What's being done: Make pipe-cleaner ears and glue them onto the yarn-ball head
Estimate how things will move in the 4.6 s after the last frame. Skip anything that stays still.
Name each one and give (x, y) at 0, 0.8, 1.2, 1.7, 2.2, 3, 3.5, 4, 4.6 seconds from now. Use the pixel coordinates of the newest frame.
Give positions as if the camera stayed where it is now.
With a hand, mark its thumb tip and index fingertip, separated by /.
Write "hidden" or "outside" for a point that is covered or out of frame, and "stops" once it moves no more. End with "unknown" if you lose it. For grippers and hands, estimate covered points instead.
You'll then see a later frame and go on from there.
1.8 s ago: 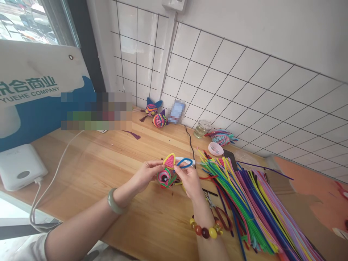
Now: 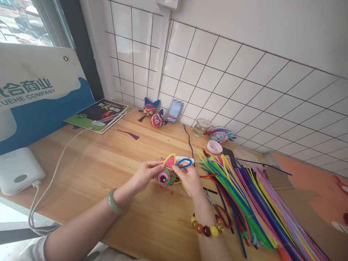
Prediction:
pink yarn-ball head with eyes and blue loop: (166, 176) (164, 173) (156, 155) stops
pink and yellow pipe-cleaner ear: (170, 162) (208, 152) (167, 194) stops
white hot glue gun: (185, 161) (185, 161) (185, 161) (185, 161) (185, 156) (186, 163) (178, 165) stops
left hand: (166, 165)/(170, 162) (166, 170)/(167, 159) (151, 149)/(157, 146) (159, 159)/(157, 146) (159, 158)/(155, 144) (160, 159)/(153, 144) (161, 163)/(156, 146) stops
right hand: (173, 166)/(171, 165) (205, 161)/(203, 158) (173, 197)/(171, 200) (194, 171)/(195, 174) (189, 163)/(190, 170) (188, 179)/(185, 182) (182, 182)/(182, 173) stops

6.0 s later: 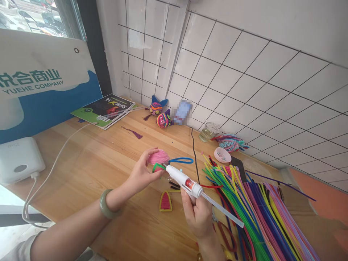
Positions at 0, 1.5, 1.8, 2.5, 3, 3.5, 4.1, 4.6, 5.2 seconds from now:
pink yarn-ball head with eyes and blue loop: (158, 161) (158, 160) (158, 161) (158, 160) (157, 159) (154, 158) (157, 162) (161, 167) (165, 183)
pink and yellow pipe-cleaner ear: (165, 202) (165, 202) (165, 202) (165, 202) (165, 202) (165, 202) (165, 202) (173, 201) (180, 176)
white hot glue gun: (185, 183) (187, 181) (186, 181) (185, 181) (198, 175) (195, 162) (184, 162) stops
left hand: (163, 171)/(160, 150) (163, 170)/(159, 150) (164, 170)/(159, 150) (163, 170)/(159, 149) (161, 163)/(156, 149) (152, 157)/(154, 147) (152, 158)/(159, 149) (164, 172)/(161, 154) (171, 185)/(171, 171)
right hand: (184, 193)/(184, 183) (186, 191)/(187, 183) (185, 191)/(187, 183) (184, 190)/(186, 181) (200, 184)/(194, 182) (199, 161)/(196, 167) (174, 191)/(175, 186) (173, 202)/(169, 202) (182, 177)/(180, 169)

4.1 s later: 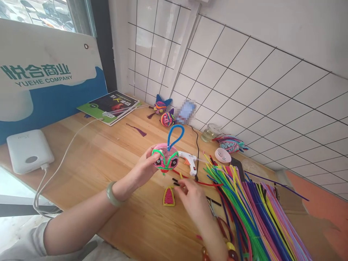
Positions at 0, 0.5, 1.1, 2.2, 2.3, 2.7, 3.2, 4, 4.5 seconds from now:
pink yarn-ball head with eyes and blue loop: (165, 158) (168, 164) (171, 178) (171, 180) (171, 180) (172, 180) (171, 180) (172, 181) (174, 182)
pink and yellow pipe-cleaner ear: (169, 196) (179, 195) (186, 172) (184, 173) stops
left hand: (161, 154)/(167, 147) (172, 168)/(167, 151) (178, 180)/(176, 167) (177, 179)/(177, 168) (177, 179)/(177, 168) (178, 179)/(177, 168) (177, 180)/(177, 168) (176, 181)/(178, 168) (176, 176)/(179, 168)
right hand: (179, 187)/(179, 183) (179, 196)/(175, 196) (187, 173)/(186, 166) (186, 173)/(185, 168) (186, 173)/(184, 168) (184, 173)/(184, 168) (184, 174)/(183, 169) stops

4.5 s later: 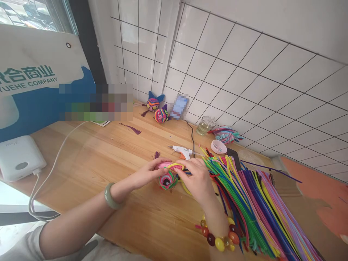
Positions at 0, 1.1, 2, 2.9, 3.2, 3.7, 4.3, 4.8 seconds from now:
right hand: (177, 168)/(175, 164) (176, 173)/(172, 164) (179, 176)/(177, 161) stops

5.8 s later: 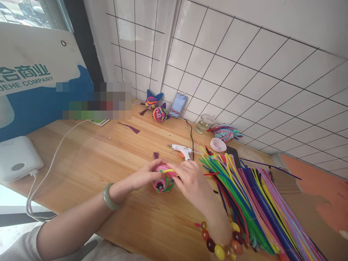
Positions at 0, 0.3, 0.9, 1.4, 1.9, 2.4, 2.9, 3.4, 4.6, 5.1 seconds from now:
pink yarn-ball head with eyes and blue loop: (163, 179) (162, 179) (163, 180) (163, 180) (163, 178) (163, 177) (163, 177) (163, 176) (164, 177) (163, 172)
pink and yellow pipe-cleaner ear: (170, 173) (169, 173) (170, 174) (172, 173) (171, 172) (169, 166) (169, 167) (168, 164) (169, 165) (163, 153)
left hand: (167, 175)/(170, 168) (166, 176)/(170, 168) (168, 178)/(171, 168) (169, 176)/(172, 167) (168, 173)/(167, 173) (166, 169)/(165, 168) (166, 169)/(166, 167) (166, 167)/(165, 165) (166, 169)/(166, 167) (162, 159)/(166, 158)
right hand: (175, 175)/(166, 164) (174, 175)/(165, 165) (176, 176)/(167, 165) (177, 175)/(169, 162) (174, 175)/(168, 161) (178, 169)/(175, 171) (176, 170)/(173, 172) (176, 169)/(173, 169) (177, 170)/(173, 171) (186, 164)/(181, 160)

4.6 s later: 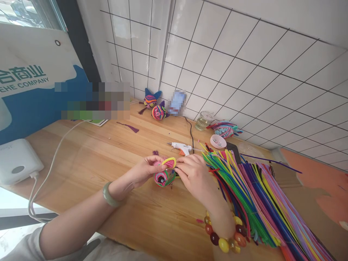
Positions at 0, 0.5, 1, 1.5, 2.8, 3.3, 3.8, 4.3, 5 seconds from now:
pink yarn-ball head with eyes and blue loop: (164, 175) (163, 170) (159, 169) (161, 169) (162, 169) (162, 168) (163, 166) (163, 162) (155, 153)
pink and yellow pipe-cleaner ear: (169, 163) (162, 151) (160, 151) (161, 151) (158, 153) (156, 153) (157, 151) (160, 148) (148, 137)
left hand: (167, 167)/(166, 165) (161, 157)/(165, 156) (158, 156)/(161, 155) (158, 157)/(162, 155) (162, 159)/(166, 159) (161, 157)/(165, 157) (161, 158)/(166, 156) (167, 171)/(167, 152) (158, 154)/(157, 144)
right hand: (178, 168)/(173, 168) (186, 161)/(181, 157) (166, 168)/(166, 158) (163, 171)/(164, 162) (164, 170)/(166, 159) (163, 169)/(165, 156) (165, 167)/(167, 155) (167, 163)/(167, 152) (189, 153)/(188, 157)

